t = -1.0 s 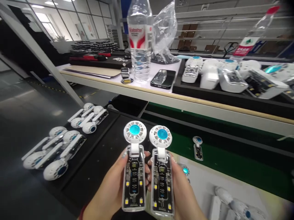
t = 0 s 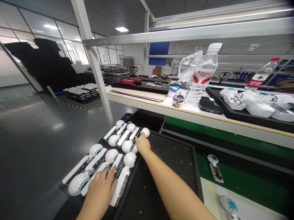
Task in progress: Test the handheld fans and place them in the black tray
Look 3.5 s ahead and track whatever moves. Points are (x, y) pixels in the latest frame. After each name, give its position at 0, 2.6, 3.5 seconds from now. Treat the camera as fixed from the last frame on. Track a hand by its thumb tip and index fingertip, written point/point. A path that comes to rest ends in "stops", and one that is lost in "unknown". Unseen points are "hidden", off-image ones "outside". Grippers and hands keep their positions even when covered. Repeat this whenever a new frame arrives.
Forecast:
white handheld fan: (215, 168) (242, 196) outside
white handheld fan: hidden (273, 181) outside
left hand: (113, 178)/(117, 167) (224, 179)/(227, 186) (255, 202)/(257, 206)
right hand: (136, 137)/(141, 134) (270, 178)/(268, 180) outside/(276, 209)

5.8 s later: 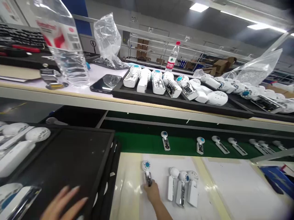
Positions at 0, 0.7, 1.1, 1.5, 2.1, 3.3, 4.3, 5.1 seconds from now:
white handheld fan: (147, 173) (134, 170) (136, 173) (115, 198) outside outside outside outside
white handheld fan: (165, 141) (161, 139) (156, 145) (157, 174) outside outside outside outside
right hand: (146, 184)/(148, 181) (159, 139)/(161, 138) (153, 145)/(153, 143) (158, 155)/(148, 172) (141, 217)/(130, 190) outside/(80, 214) (101, 199)/(88, 204) (112, 201)/(97, 210)

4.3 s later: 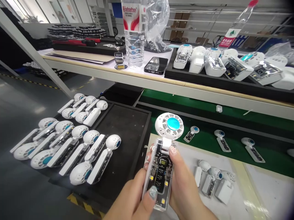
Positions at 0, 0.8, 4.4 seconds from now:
white handheld fan: (163, 162) (163, 169) (130, 163)
white handheld fan: (192, 134) (192, 134) (174, 155)
white handheld fan: (222, 140) (222, 140) (204, 152)
left hand: (157, 185)/(158, 168) (147, 168)/(153, 180) (157, 141)/(172, 154)
right hand: (170, 144)/(157, 146) (177, 149)/(163, 152) (225, 144)/(196, 142)

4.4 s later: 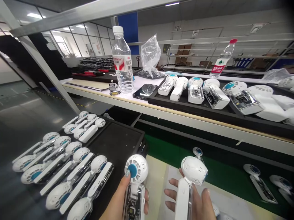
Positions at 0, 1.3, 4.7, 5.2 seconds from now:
white handheld fan: (135, 189) (132, 162) (103, 131) (103, 131)
white handheld fan: (187, 189) (153, 163) (109, 136) (109, 136)
white handheld fan: (199, 156) (199, 156) (128, 186) (133, 187)
white handheld fan: (259, 182) (259, 182) hidden (170, 190)
left hand: (131, 168)/(145, 187) (130, 153)/(139, 155) (120, 167)/(139, 179) (131, 182)/(138, 174)
right hand: (207, 183)/(182, 173) (161, 150)/(144, 156) unknown

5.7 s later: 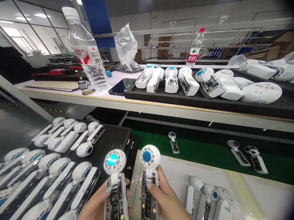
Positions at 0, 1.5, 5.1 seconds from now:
white handheld fan: (115, 186) (103, 139) (96, 142)
white handheld fan: (150, 183) (119, 153) (101, 147)
white handheld fan: (173, 142) (173, 142) (86, 211)
left hand: (114, 184)/(124, 178) (100, 146)/(103, 136) (97, 194)/(113, 188)
right hand: (149, 178)/(153, 159) (128, 160)/(122, 154) unknown

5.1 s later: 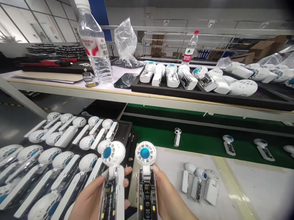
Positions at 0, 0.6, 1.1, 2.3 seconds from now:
white handheld fan: (113, 182) (108, 187) (98, 187) (104, 175)
white handheld fan: hidden (144, 178) (134, 180) (127, 165)
left hand: (114, 174)/(127, 169) (110, 164)/(119, 158) (100, 175)/(95, 163) (102, 191)/(102, 168)

